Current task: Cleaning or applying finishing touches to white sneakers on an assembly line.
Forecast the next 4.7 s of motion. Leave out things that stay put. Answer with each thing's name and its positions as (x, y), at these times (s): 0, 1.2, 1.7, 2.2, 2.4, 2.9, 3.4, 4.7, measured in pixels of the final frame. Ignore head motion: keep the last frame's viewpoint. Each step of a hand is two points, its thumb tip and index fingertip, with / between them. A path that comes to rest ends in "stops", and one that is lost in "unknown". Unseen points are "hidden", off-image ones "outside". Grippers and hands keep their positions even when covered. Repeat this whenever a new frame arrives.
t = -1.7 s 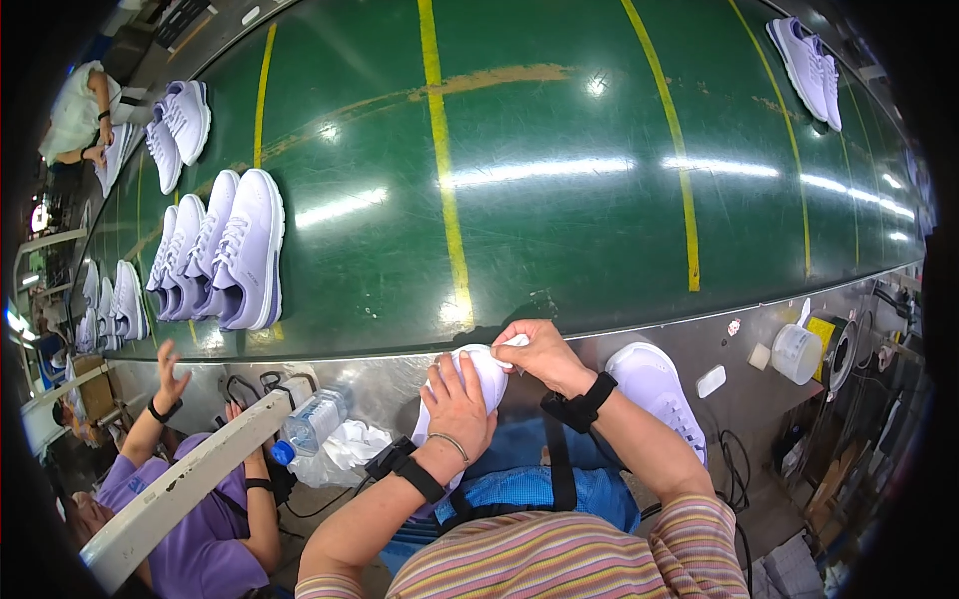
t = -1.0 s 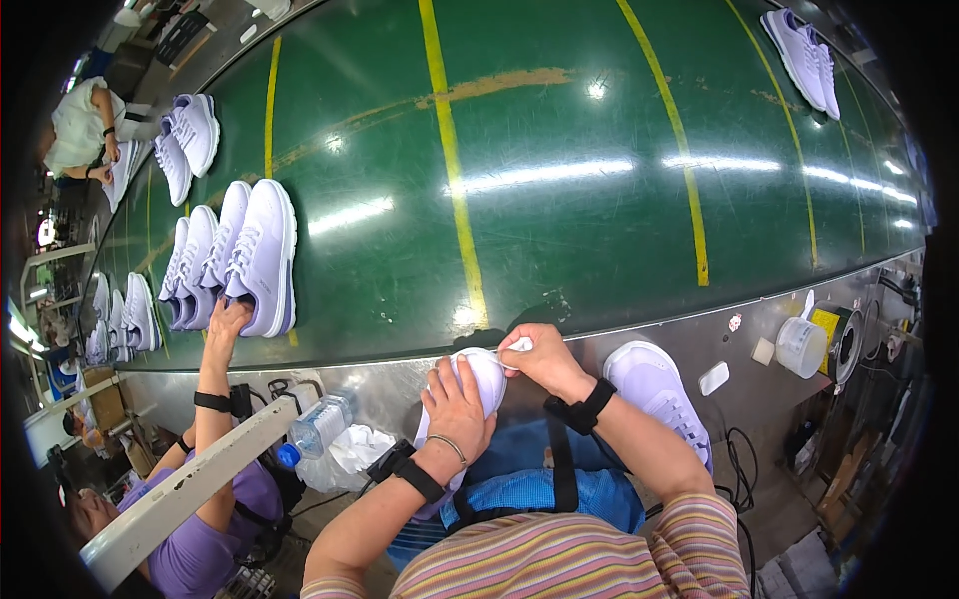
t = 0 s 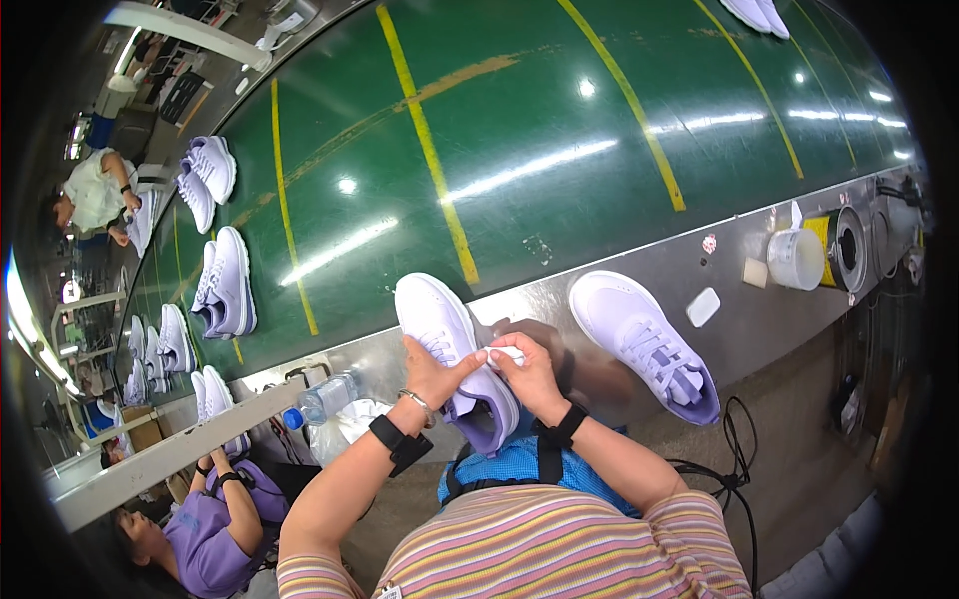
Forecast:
lavender sneaker: (454, 359) (440, 375) (438, 376) (435, 376) (435, 375) (440, 367) (437, 369) (432, 373)
small white cloth: (506, 355) (487, 375) (502, 390) (503, 400) (503, 404) (507, 381) hidden (490, 380)
left hand: (477, 355)/(413, 331) (446, 390)/(396, 348) (445, 390)/(392, 348) (444, 394)/(390, 349) (446, 398)/(399, 345) (457, 423)/(475, 404) (458, 423)/(473, 411) (449, 431)/(465, 421)
right hand: (492, 352)/(492, 348) (478, 385)/(482, 378) (486, 391)/(488, 384) (477, 394)/(468, 388) (492, 403)/(488, 398) (497, 384)/(496, 376) (483, 387)/(478, 386) (470, 388)/(475, 388)

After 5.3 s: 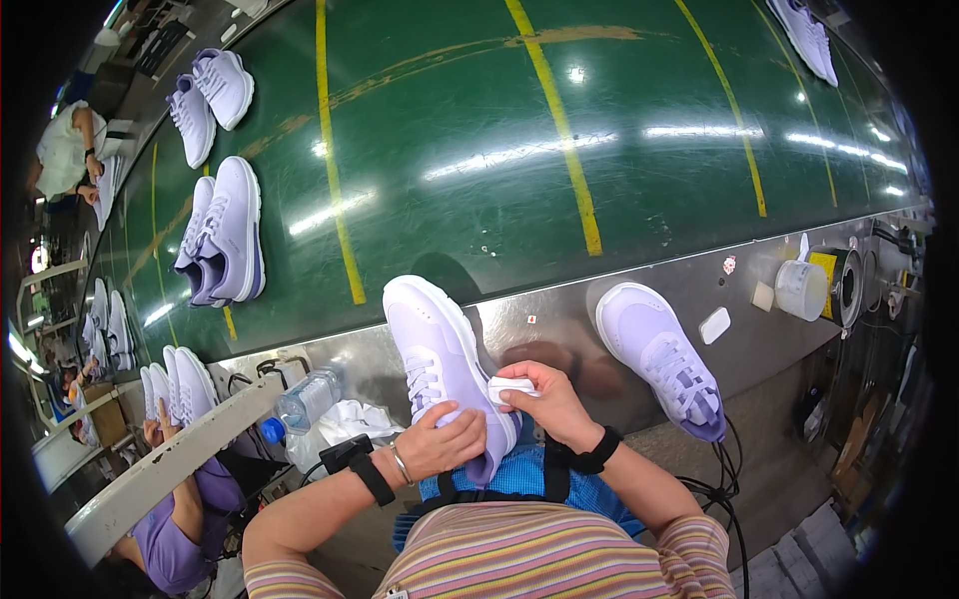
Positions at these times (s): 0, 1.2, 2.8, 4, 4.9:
small white cloth: (511, 388) (493, 388) (482, 371) hidden (485, 385)
right hand: (499, 392)/(497, 381) (497, 385)/(492, 378) (495, 370)/(491, 364) (488, 387)/(478, 380) (494, 394)/(485, 390)

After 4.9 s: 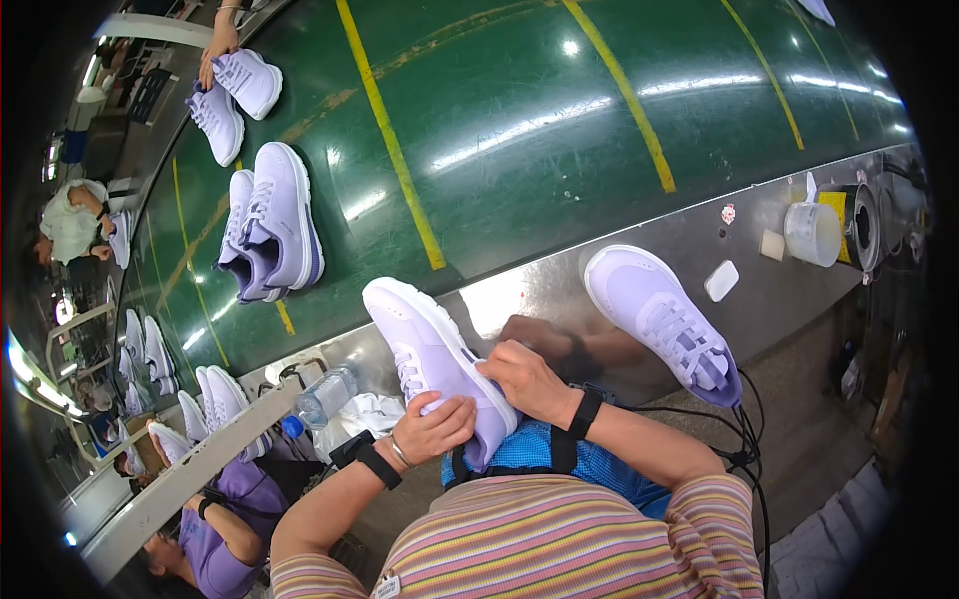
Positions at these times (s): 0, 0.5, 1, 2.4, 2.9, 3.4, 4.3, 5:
lavender sneaker: (437, 368) (435, 371) (435, 372) (430, 361) (435, 370) (432, 401) (637, 440) (918, 294)
lavender sneaker: (662, 323) (662, 323) (662, 323) (662, 323) (662, 323) (662, 323) (679, 326) (917, 358)
small white cloth: (482, 364) (496, 376) (509, 388) (488, 359) (508, 324) (538, 415) hidden hidden
left hand: (458, 422)/(471, 416) (457, 423)/(472, 415) (457, 423)/(472, 414) (467, 421)/(480, 413) (461, 421)/(476, 410) (452, 420)/(476, 410) (614, 362)/(565, 306) (883, 282)/(885, 264)
right hand: (493, 372)/(483, 369) (503, 398)/(493, 396) (498, 393)/(500, 385) (490, 369)/(489, 365) (491, 323)/(492, 317) (541, 425)/(531, 421) (715, 340)/(712, 329) (896, 377)/(896, 377)

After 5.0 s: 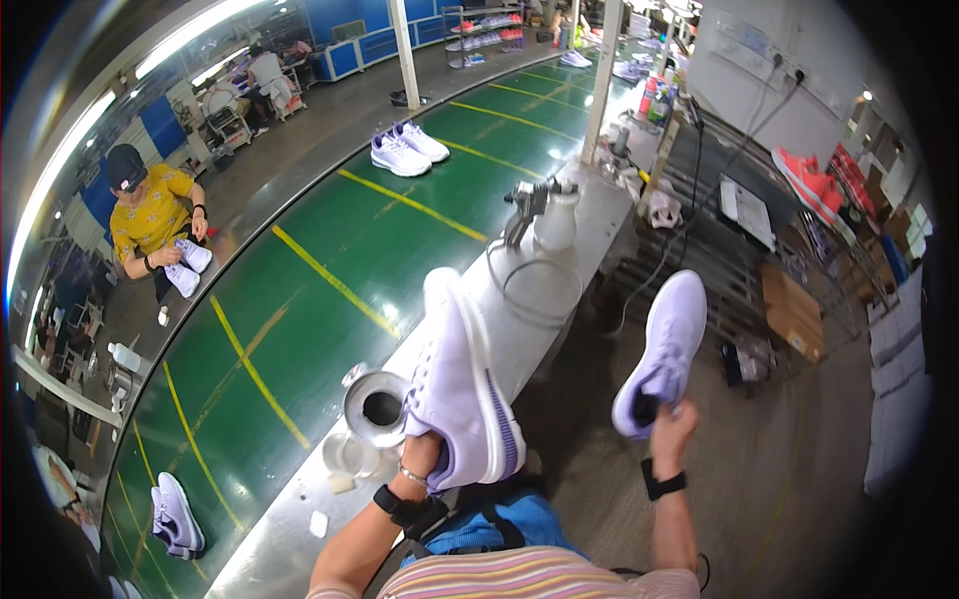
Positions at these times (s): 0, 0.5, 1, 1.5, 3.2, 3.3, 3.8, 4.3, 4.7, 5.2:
lavender sneaker: (458, 389) (470, 343) (461, 337) stops
lavender sneaker: (662, 355) (519, 300) (499, 311) stops
small white cloth: hidden (565, 318) (550, 305) (539, 410) (296, 539) (307, 543) (289, 548) (269, 557) stops
lavender sneaker: (180, 514) (180, 514) (180, 514) (180, 514) (206, 493) (210, 510) (273, 579) (280, 585) stops
lavender sneaker: (162, 518) (162, 518) (162, 518) (162, 518) (174, 498) (176, 515) (236, 591) (221, 583) stops
left hand: (451, 416)/(454, 392) (465, 387)/(460, 374) (465, 388)/(460, 380) (500, 434)/(491, 427) (211, 536)/(201, 521) (211, 555)/(200, 542) outside (269, 590)/(239, 573) stops
right hand: (663, 403)/(666, 401) (553, 321)/(552, 318) (534, 311)/(538, 295) (536, 403)/(525, 400) (298, 541)/(295, 534) (306, 544)/(307, 538) (289, 545)/(289, 541) (267, 561)/(265, 555) (260, 561)/(260, 558) (262, 554)/(263, 553)

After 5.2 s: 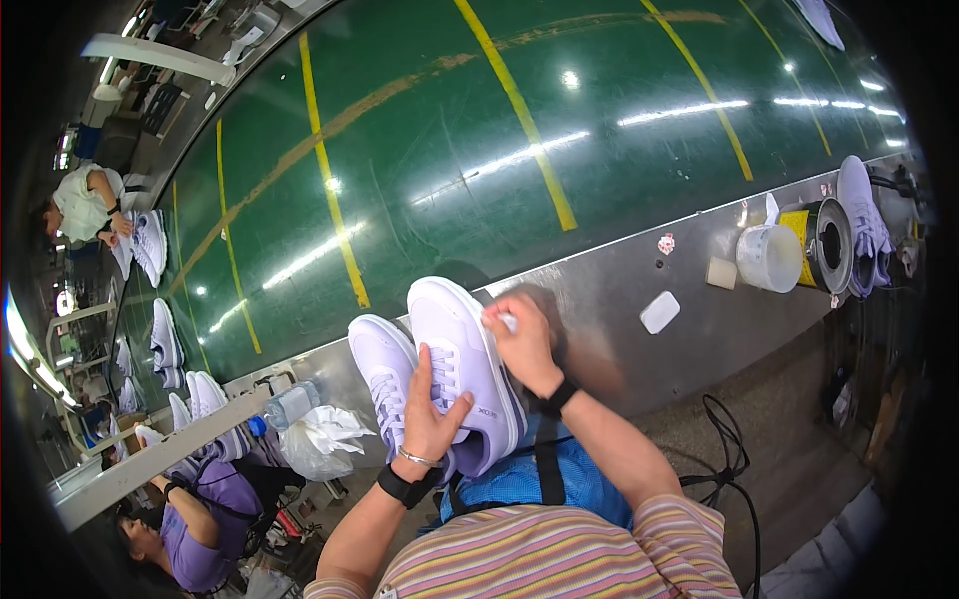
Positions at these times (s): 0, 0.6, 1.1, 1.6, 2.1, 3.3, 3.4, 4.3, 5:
small white cloth: (505, 320) (732, 321) (753, 247) (772, 257) (792, 270) (529, 323) (538, 347) (544, 337) (528, 335)
lavender sneaker: (463, 373) (482, 387) (483, 384) (488, 387) (487, 387) (485, 378) (485, 376) (495, 374) (490, 368)
left hand: (464, 399)/(420, 346) (457, 388)/(419, 336) (447, 378)/(410, 330) (456, 384)/(412, 336) (458, 381)/(412, 334) (489, 396)/(451, 337) stops
right hand: (491, 324)/(493, 322) (738, 318)/(737, 308) (760, 250)/(757, 249) (759, 248)/(756, 248) (784, 268)/(783, 263) (519, 337)/(517, 328) (522, 335)/(520, 328) (525, 338)/(521, 328) (516, 336)/(522, 331)

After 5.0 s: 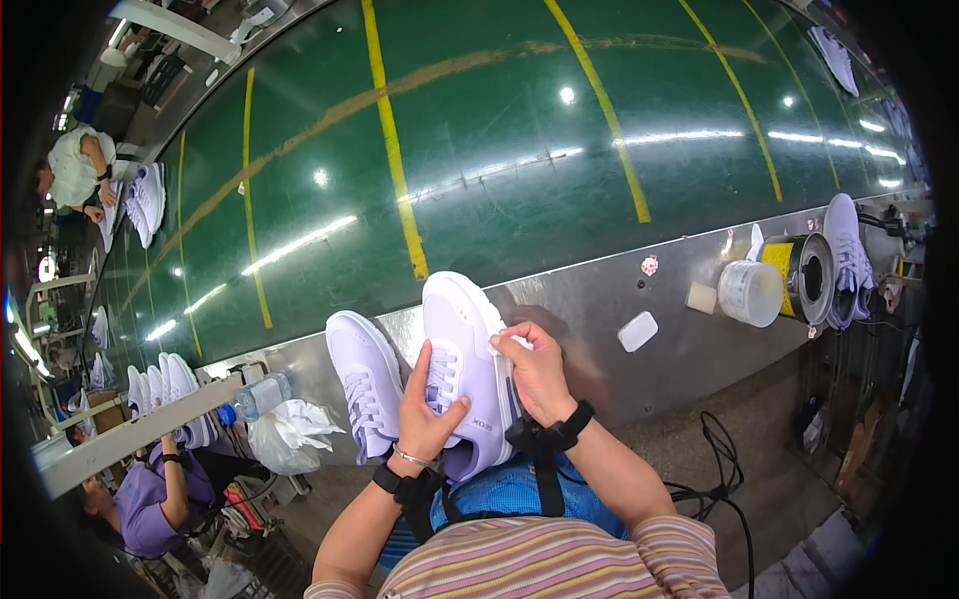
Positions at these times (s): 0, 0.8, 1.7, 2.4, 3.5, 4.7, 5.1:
small white cloth: (506, 344) (509, 351) (518, 350) (498, 294) (465, 437) (394, 389) (437, 476)
lavender sneaker: (469, 374) (466, 373) (471, 373) (471, 374) (489, 364) stops
lavender sneaker: (366, 383) (366, 383) (366, 383) (366, 383) (399, 431) (385, 436) (377, 424)
left hand: (464, 402)/(427, 344) (463, 406)/(427, 347) (466, 404)/(428, 346) (467, 402)/(429, 343) (383, 449)/(365, 412) (383, 456)/(368, 418) (372, 449)/(345, 410)
right hand: (494, 344)/(501, 339) (492, 354)/(503, 350) (498, 352)/(499, 345) (476, 299)/(479, 290) (464, 445)/(455, 427) (384, 395)/(388, 392) (433, 485)/(432, 477)

